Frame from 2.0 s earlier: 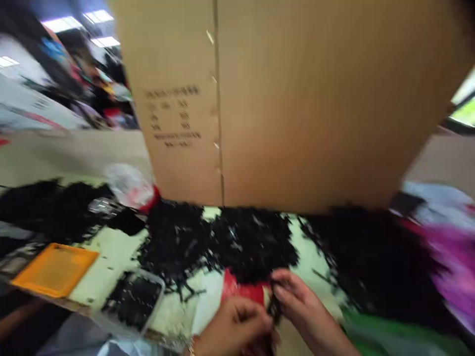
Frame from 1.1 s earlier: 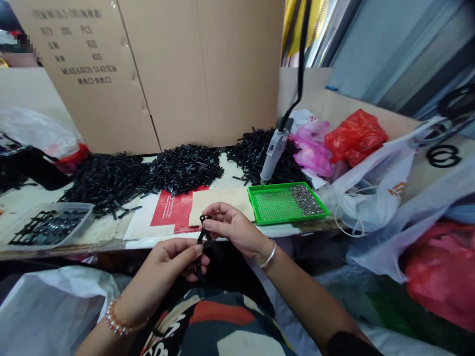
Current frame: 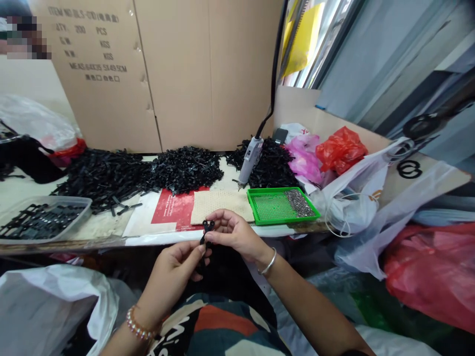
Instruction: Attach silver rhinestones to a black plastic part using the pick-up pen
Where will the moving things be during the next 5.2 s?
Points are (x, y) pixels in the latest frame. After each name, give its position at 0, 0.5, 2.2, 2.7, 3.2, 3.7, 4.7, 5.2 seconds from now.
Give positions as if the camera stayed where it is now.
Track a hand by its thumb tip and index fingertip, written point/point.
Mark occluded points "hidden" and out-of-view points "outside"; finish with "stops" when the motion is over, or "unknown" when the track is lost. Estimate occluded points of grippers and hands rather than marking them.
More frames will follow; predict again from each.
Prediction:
black plastic linkage part: (205, 235) (206, 229) hidden hidden (196, 221) (167, 233) (208, 211) (209, 199)

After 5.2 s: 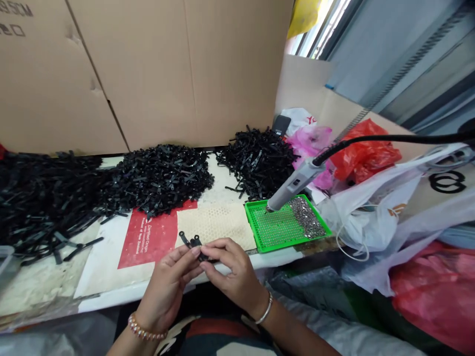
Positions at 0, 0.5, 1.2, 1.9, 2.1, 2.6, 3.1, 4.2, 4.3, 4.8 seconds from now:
black plastic linkage part: (194, 247) (202, 244) (236, 222) stops
grey corded pen-shaped power tool: (295, 184) (295, 184) (294, 184) (299, 197) (298, 198) (295, 198) (292, 200) (276, 174) stops
left hand: (201, 251)/(198, 252) (207, 243)/(203, 246) (239, 222)/(236, 225) (240, 223)/(238, 224) (239, 223)/(238, 225) (239, 223)/(237, 225) (240, 223)/(237, 225) (243, 224)/(238, 226) stops
right hand: (206, 265)/(200, 252) (253, 226)/(284, 202) (272, 185)/(268, 181) (274, 203)/(269, 199) (272, 203)/(269, 199) (269, 204)/(266, 199) (266, 206)/(264, 203) (255, 179)/(249, 176) stops

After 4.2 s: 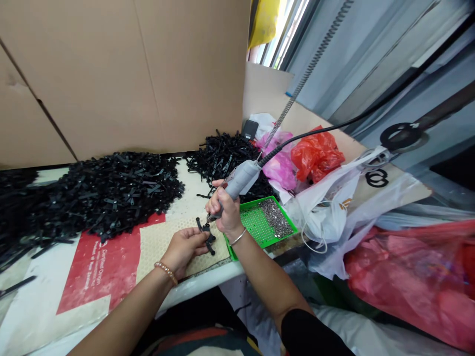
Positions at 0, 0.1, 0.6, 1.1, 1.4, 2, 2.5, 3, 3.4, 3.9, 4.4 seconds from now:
grey corded pen-shaped power tool: (237, 184) (237, 184) (236, 185) (232, 187) (227, 188) (256, 185) (260, 205) (257, 206) (256, 207) (250, 194) (243, 196)
right hand: (219, 189)/(215, 186) (218, 189)/(215, 186) (217, 191)/(214, 187) (212, 195)/(209, 190) (207, 198)/(206, 195) (230, 193)/(227, 186) (240, 212)/(236, 207) (237, 213)/(234, 208) (236, 215)/(234, 211) (229, 203)/(223, 196) (222, 206)/(217, 200)

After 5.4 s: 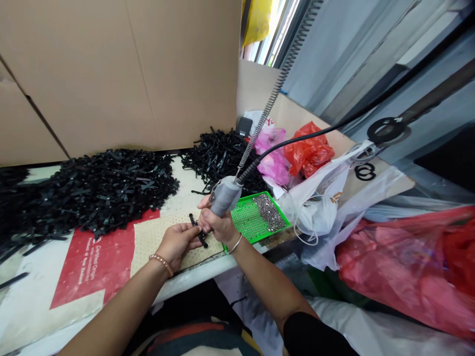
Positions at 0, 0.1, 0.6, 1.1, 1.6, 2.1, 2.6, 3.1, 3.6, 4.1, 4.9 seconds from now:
grey corded pen-shaped power tool: (223, 198) (221, 199) (262, 197) (249, 201) (249, 201) (248, 201) (260, 195) (227, 183) (229, 184) (228, 186) (227, 188)
right hand: (202, 211)/(200, 207) (199, 215)/(196, 211) (242, 204)/(238, 198) (231, 209)/(227, 204) (230, 210)/(226, 204) (229, 210)/(226, 204) (239, 202)/(236, 193) (209, 189)/(205, 185) (209, 191)/(207, 188) (209, 193)/(207, 188) (207, 195)/(205, 190)

